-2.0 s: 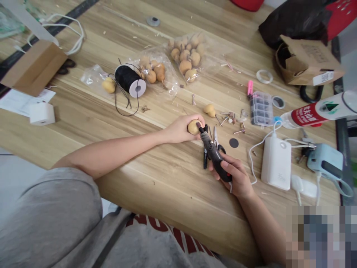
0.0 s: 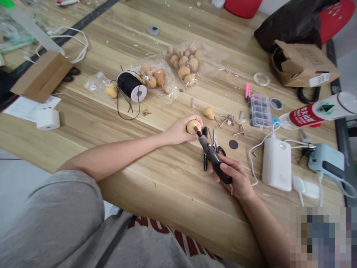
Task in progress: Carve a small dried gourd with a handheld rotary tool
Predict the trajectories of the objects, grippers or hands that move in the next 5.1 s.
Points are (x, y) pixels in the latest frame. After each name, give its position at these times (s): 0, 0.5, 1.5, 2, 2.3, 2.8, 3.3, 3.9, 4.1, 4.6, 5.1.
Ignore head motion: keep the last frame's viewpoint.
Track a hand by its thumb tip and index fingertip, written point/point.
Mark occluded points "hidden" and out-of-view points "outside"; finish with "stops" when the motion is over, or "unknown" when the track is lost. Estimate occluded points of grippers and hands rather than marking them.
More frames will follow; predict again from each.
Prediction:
small tan dried gourd: (193, 127) (193, 123) (195, 117) (197, 122) (198, 123) stops
left hand: (198, 138)/(201, 129) (202, 134)/(200, 119) (202, 128)/(199, 112) (202, 133)/(204, 118) (200, 134)/(206, 121) (200, 135)/(207, 121) (202, 137)/(207, 123) (202, 138)/(208, 124) (198, 138)/(208, 123) (202, 138)/(208, 123) (204, 138)/(208, 123)
right hand: (219, 164)/(209, 159) (222, 161)/(212, 157) (225, 158)/(216, 157) (221, 161)/(211, 157) stops

